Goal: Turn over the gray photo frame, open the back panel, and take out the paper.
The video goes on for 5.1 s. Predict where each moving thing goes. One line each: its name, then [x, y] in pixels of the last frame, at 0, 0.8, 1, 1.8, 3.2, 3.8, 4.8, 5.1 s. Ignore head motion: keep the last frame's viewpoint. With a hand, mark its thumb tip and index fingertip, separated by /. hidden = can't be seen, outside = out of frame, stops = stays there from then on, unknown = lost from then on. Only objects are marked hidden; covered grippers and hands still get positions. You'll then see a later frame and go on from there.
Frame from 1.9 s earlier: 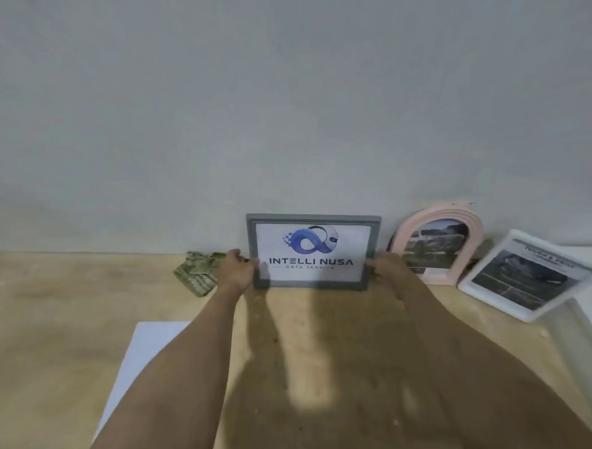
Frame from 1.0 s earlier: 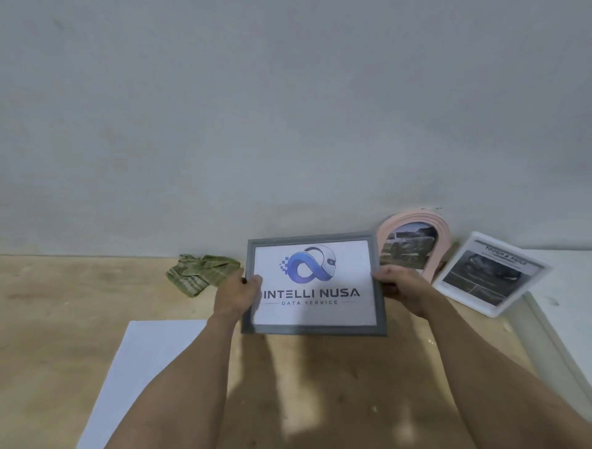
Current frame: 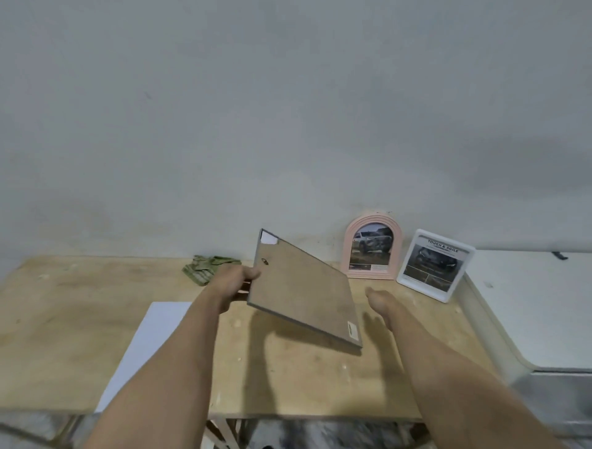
gray photo frame: [303, 291] [294, 357] [292, 360] [288, 364] stops
brown back panel: [303, 291] [292, 353] [291, 356] [290, 360] [396, 357] [414, 368] [418, 369] [418, 369]
white paper with blue logo: hidden hidden hidden hidden [275, 358] [275, 358] [290, 360] [291, 362]
left hand: [256, 277]/[260, 278] [233, 358]/[238, 354] [233, 355]/[232, 358] [269, 308]/[258, 319] [325, 337]/[333, 326] [368, 348]/[361, 346] [247, 332]/[240, 324] [256, 327]/[243, 315]
right hand: [368, 286]/[372, 295] [352, 364]/[348, 365] [348, 366]/[345, 361] [323, 390]/[343, 360] [458, 358]/[458, 356] [484, 374]/[480, 371] [334, 357]/[337, 356] [327, 354]/[338, 354]

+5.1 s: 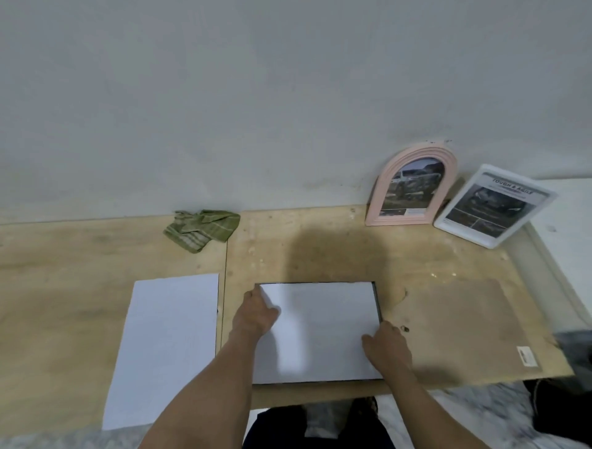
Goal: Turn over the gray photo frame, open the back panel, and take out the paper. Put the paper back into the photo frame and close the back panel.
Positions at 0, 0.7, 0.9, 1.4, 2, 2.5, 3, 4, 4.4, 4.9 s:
white paper with blue logo: [318, 331] [318, 334] [317, 333] [317, 330] [332, 294] [235, 320] [65, 342] stops
paper with dark logo print and white back: [166, 344] [166, 344] [166, 344] [166, 344] [166, 344] [166, 344] [166, 344] [167, 347] [160, 354] [177, 355]
left hand: [277, 306]/[256, 288] [276, 304]/[263, 293] [273, 305]/[269, 304] [262, 309]/[257, 304] [269, 325]/[288, 330] [158, 369]/[157, 363] outside [123, 422]/[119, 439] [111, 437]/[97, 448] [106, 444]/outside
right hand: [368, 334]/[378, 329] [365, 335]/[373, 340] [366, 335]/[374, 344] [374, 336]/[374, 333] [416, 319]/[402, 315] [294, 301]/[303, 303] [83, 286]/[87, 287] [176, 300]/[182, 274] [181, 299]/[193, 274] [197, 290]/[208, 288]

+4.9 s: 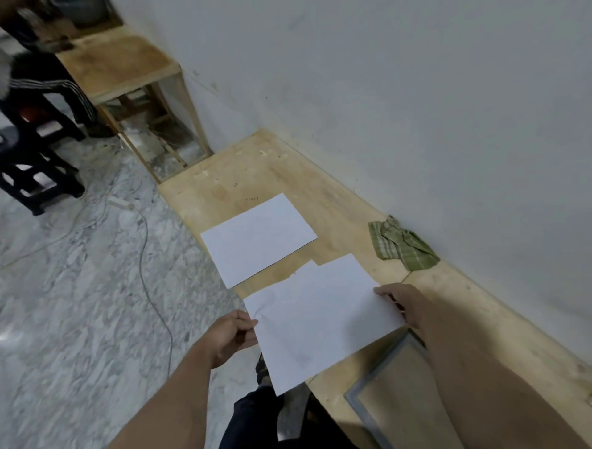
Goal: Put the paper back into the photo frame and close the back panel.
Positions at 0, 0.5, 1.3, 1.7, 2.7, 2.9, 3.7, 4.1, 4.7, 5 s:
brown back panel: outside outside outside outside outside outside outside outside [438, 444] [438, 438]
paper with dark logo print and white back: [322, 320] [412, 381] [453, 444] [452, 441] outside outside outside outside hidden hidden
left hand: [255, 328]/[248, 326] [346, 319]/[347, 318] [395, 350]/[403, 360] [401, 349]/[408, 355] [459, 406]/[459, 420] outside outside [442, 406]/[451, 412] [378, 372]/[381, 367] [381, 376]/[386, 377]
right hand: [372, 293]/[378, 299] [487, 427]/[492, 438] outside outside outside outside outside outside outside outside

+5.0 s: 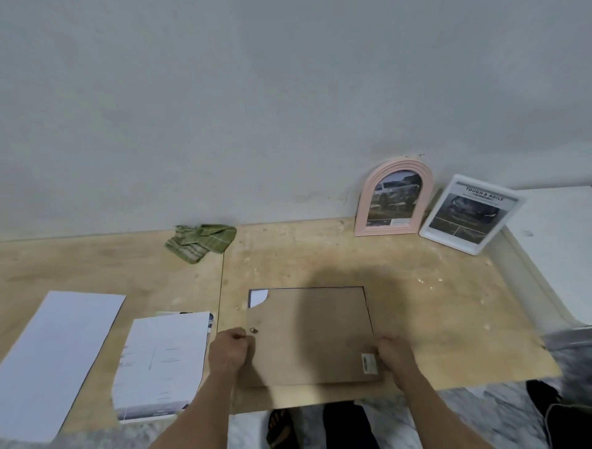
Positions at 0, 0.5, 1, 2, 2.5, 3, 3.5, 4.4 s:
gray photo frame: [311, 334] [316, 336] [305, 325] [307, 319] [303, 319] [303, 316] [313, 252] [239, 323]
brown back panel: [311, 335] [315, 336] [305, 325] [307, 317] [303, 318] [303, 316] [309, 253] hidden
left hand: [248, 342]/[252, 338] [246, 351]/[251, 349] [240, 335]/[237, 341] [246, 341]/[243, 342] [260, 353]/[253, 345] [256, 354]/[252, 346] [275, 244]/[265, 248] [148, 384]/[168, 375]
right hand: [377, 346]/[369, 350] [376, 343]/[373, 347] [357, 343]/[359, 332] [360, 329]/[364, 326] [340, 348]/[355, 335] [348, 337]/[357, 336] [340, 224]/[346, 231] [318, 267]/[315, 290]

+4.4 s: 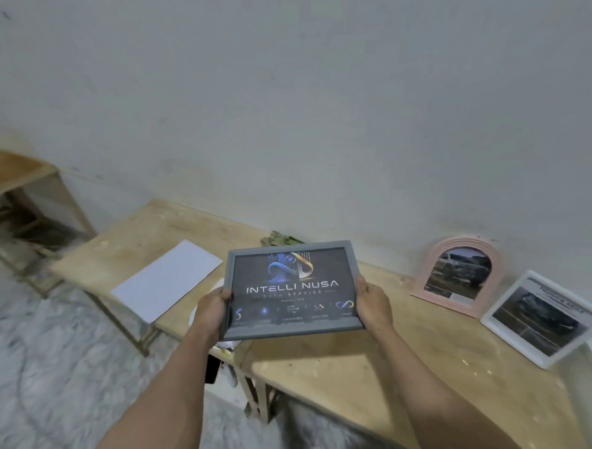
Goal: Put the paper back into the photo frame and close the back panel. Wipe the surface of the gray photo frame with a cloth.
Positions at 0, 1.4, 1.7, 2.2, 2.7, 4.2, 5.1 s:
gray photo frame: [292, 291] [232, 288] [242, 293] [265, 327] [269, 307] [252, 302] [312, 232]
paper with dark logo print and white back: [292, 292] [232, 288] [242, 293] [265, 327] [269, 307] [252, 302] [310, 232]
green checked cloth: [280, 240] [279, 241] [296, 254] [357, 324] [346, 304] [320, 301] [331, 217]
left hand: [230, 294]/[241, 296] [187, 281]/[193, 287] [197, 284]/[203, 288] [218, 310]/[223, 316] [230, 287]/[231, 293] [219, 275]/[222, 282] [274, 219]/[277, 222]
right hand: [361, 275]/[354, 297] [298, 248]/[298, 250] [313, 273]/[315, 277] [382, 335]/[400, 350] [361, 302]/[359, 305] [328, 313]/[330, 311] [343, 236]/[334, 218]

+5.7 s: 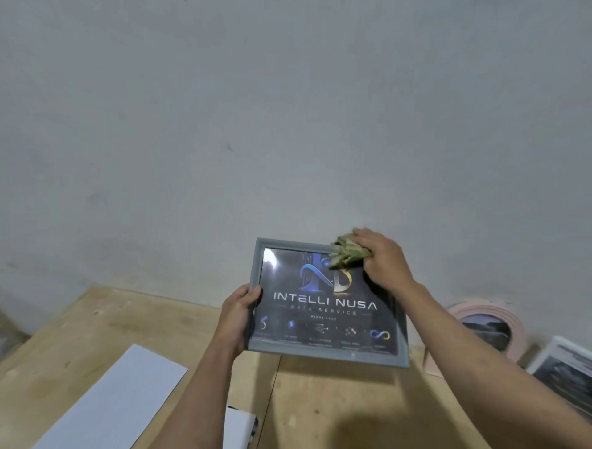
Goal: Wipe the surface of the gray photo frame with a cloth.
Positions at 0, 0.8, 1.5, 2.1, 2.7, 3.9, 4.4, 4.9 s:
gray photo frame: [327, 302] [319, 299] [321, 296] [321, 283] [350, 274] [346, 259] [334, 256] [336, 252]
paper with dark logo print and white back: [327, 302] [319, 299] [321, 296] [321, 283] [350, 274] [346, 259] [334, 256] [336, 252]
green checked cloth: [348, 251] [373, 238] [385, 256] [378, 287] [368, 223] [393, 235] [360, 310] [310, 307]
left hand: [262, 291]/[268, 294] [259, 289]/[265, 295] [257, 285]/[265, 289] [261, 272]/[269, 275] [279, 260]/[287, 266] [277, 246]/[283, 253] [264, 245]/[271, 250] [268, 243]/[273, 251]
right hand: [374, 260]/[352, 234] [397, 257]/[378, 232] [398, 257]/[394, 226] [400, 318]/[374, 296] [387, 241]/[370, 221] [412, 228]/[394, 211] [360, 287]/[342, 287] [330, 303]/[311, 304]

